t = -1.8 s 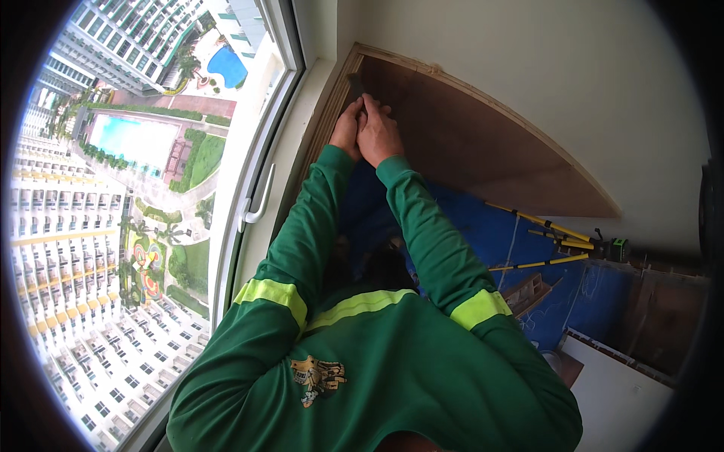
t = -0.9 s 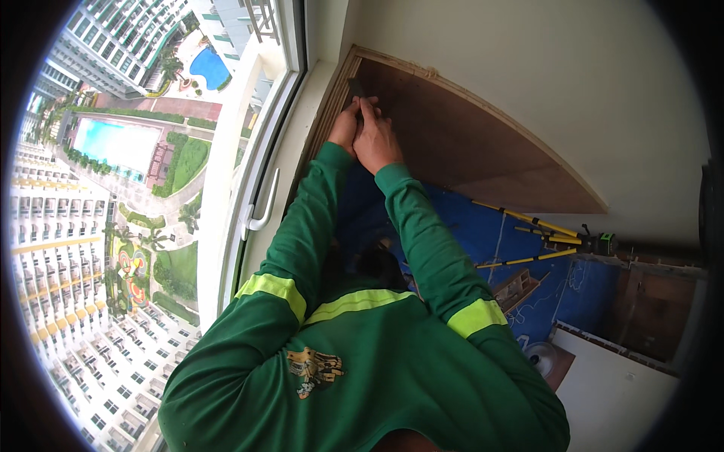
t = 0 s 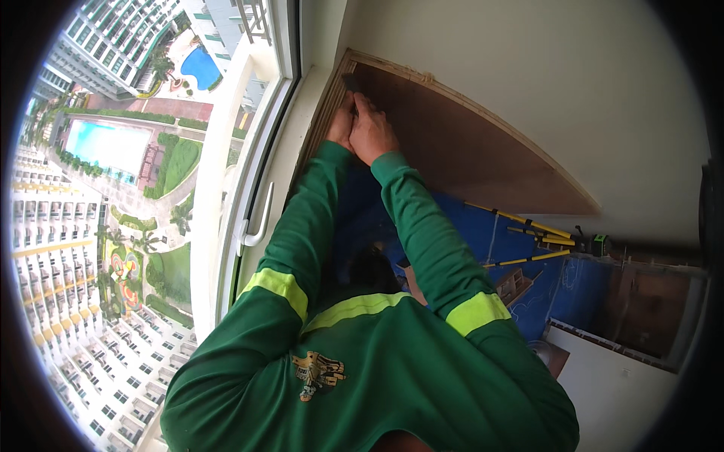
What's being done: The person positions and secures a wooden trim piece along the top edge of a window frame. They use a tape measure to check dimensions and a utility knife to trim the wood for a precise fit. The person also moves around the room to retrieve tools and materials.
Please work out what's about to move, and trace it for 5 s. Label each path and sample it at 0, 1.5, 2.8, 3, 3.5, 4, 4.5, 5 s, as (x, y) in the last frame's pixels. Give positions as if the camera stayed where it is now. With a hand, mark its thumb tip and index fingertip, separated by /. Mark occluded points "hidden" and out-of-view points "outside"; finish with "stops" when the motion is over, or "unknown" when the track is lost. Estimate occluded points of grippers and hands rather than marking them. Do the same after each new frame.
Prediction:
wood chisel: (354, 95) (355, 99) (355, 95) (358, 84) (356, 87) (357, 85) (355, 86) (354, 80)

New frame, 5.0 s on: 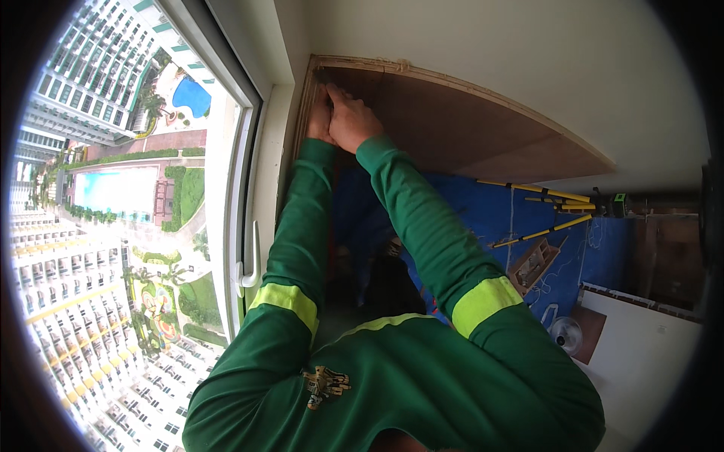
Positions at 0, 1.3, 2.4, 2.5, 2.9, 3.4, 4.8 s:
wood chisel: (326, 86) (327, 86) (327, 130) (325, 114) (326, 140) (323, 134) (323, 117)
left hand: (321, 87)/(342, 93) (323, 85)/(343, 92) (319, 126)/(342, 131) (320, 120)/(343, 127) (320, 141)/(343, 149) (314, 131)/(337, 142) (316, 114)/(339, 124)
right hand: (335, 120)/(333, 92) (335, 117)/(335, 87) (338, 156)/(333, 126) (336, 149)/(332, 117) (341, 178)/(336, 147) (334, 173)/(331, 136) (335, 157)/(331, 123)

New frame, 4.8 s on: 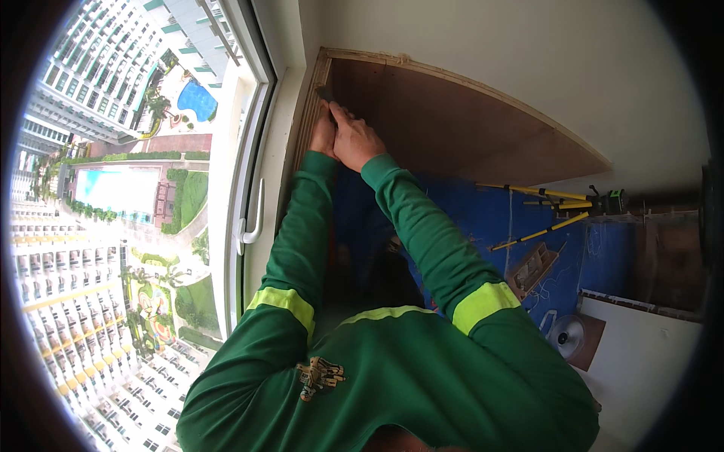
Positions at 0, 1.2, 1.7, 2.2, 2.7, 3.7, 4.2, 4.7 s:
wood chisel: (329, 103) (331, 99) (332, 97) (335, 93) (334, 78) (357, 73) (456, 179) (463, 147)
left hand: (323, 102)/(343, 112) (323, 94)/(345, 104) (323, 89)/(345, 98) (325, 90)/(346, 99) (329, 81)/(348, 87) (343, 72)/(367, 87) (381, 71)/(352, 51) (338, 97)/(320, 73)
right hand: (339, 138)/(337, 108) (336, 134)/(339, 100) (337, 121)/(337, 92) (341, 122)/(340, 92) (338, 110)/(340, 79) (362, 98)/(369, 74) (456, 193)/(462, 175) (467, 162)/(465, 143)

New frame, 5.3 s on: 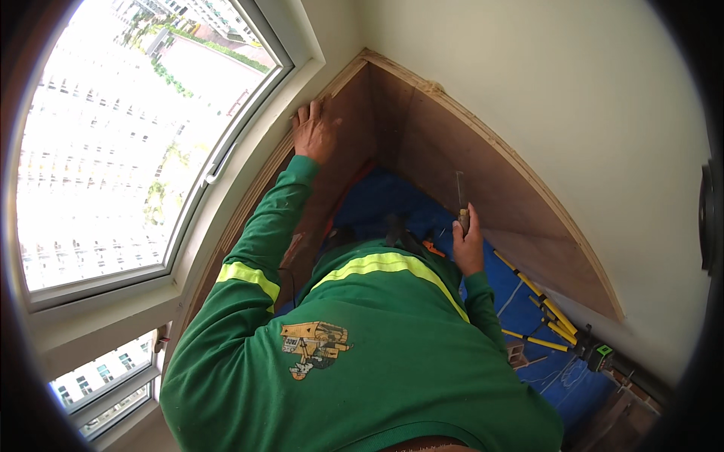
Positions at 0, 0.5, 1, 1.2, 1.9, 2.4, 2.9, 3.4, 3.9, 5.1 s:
wood chisel: (463, 207) (424, 187) (336, 134) (335, 130) (342, 110) (347, 107) (360, 89) (374, 70) (396, 143) hidden
left hand: (337, 121)/(328, 95) (335, 121)/(329, 97) (322, 148)/(332, 147) (329, 129)/(351, 137) (347, 113)/(358, 121) (353, 106)/(364, 116) (364, 92)/(377, 102) (380, 73)/(393, 80) (364, 89)/(361, 65) (425, 133)/(431, 98)
right hand: (457, 222)/(471, 202) (419, 205)/(432, 185) (337, 151)/(347, 128) (331, 148)/(340, 125) (333, 133)/(347, 113) (339, 124)/(352, 105) (351, 110)/(365, 92) (369, 90)/(377, 72) (392, 156)/(410, 139) (407, 294)/(410, 293)

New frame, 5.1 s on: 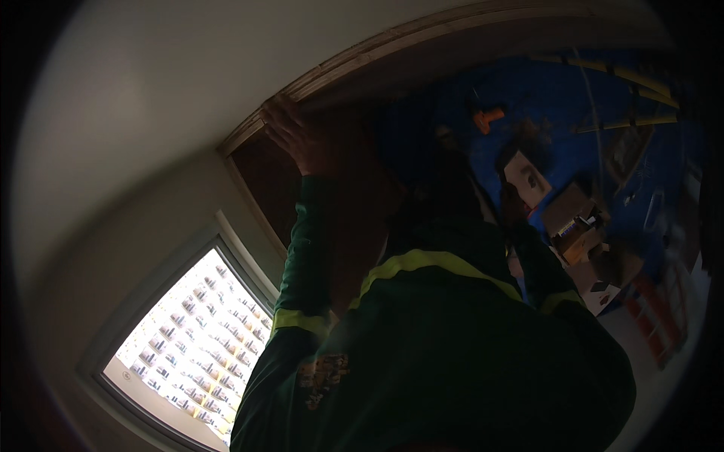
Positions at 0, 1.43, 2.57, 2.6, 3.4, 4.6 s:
left hand: (331, 113)/(287, 98) (376, 192)/(359, 170) (367, 318)/(344, 321) (361, 312)/(337, 317) (366, 285)/(358, 277) (365, 451)/(381, 411)
right hand: (502, 191)/(505, 184) (522, 201)/(524, 190) (534, 178)/(535, 175) (529, 176)/(530, 175) (525, 162)/(524, 155) (535, 233)/(536, 233)

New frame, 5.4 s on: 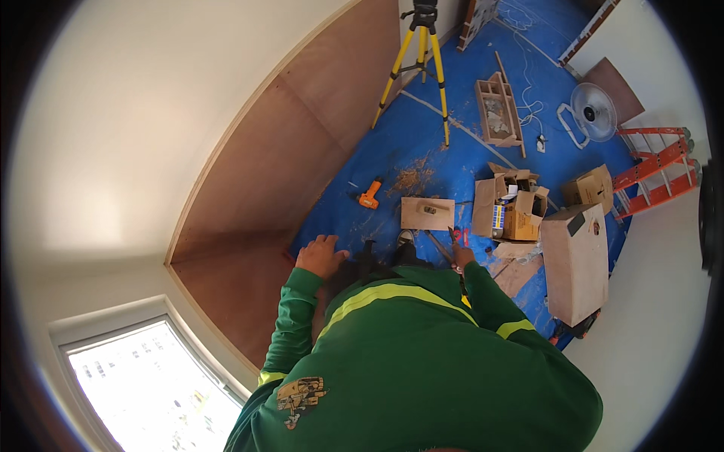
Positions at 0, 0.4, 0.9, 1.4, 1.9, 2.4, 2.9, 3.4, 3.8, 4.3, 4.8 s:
wood chisel: (455, 244) (463, 254) (421, 317) (409, 306) (418, 307) (416, 250) (417, 236) (420, 224) (420, 224) (430, 240) (405, 306)
small wooden hand plane: (431, 209) (431, 209) (431, 209) (431, 209) (431, 209) (431, 209) (431, 209) (431, 209) (431, 209) (440, 229) (406, 302)
left hand: (347, 254)/(335, 238) (370, 225)/(365, 208) (338, 135)/(335, 124) (359, 232)/(360, 227) (352, 246)/(342, 237) (361, 273)/(352, 239) (357, 264)/(350, 232) (353, 250)/(350, 221) (361, 241)/(361, 219) (363, 239)/(362, 221) (375, 220)/(379, 206)
right hand: (452, 243)/(451, 254) (460, 259)/(459, 263) (419, 314)/(413, 318) (399, 311)/(402, 313) (413, 307)/(415, 310) (418, 241)/(413, 249) (414, 226)/(418, 238) (411, 237)/(415, 247) (424, 205)/(425, 231) (424, 233)/(435, 243) (392, 299)/(397, 312)

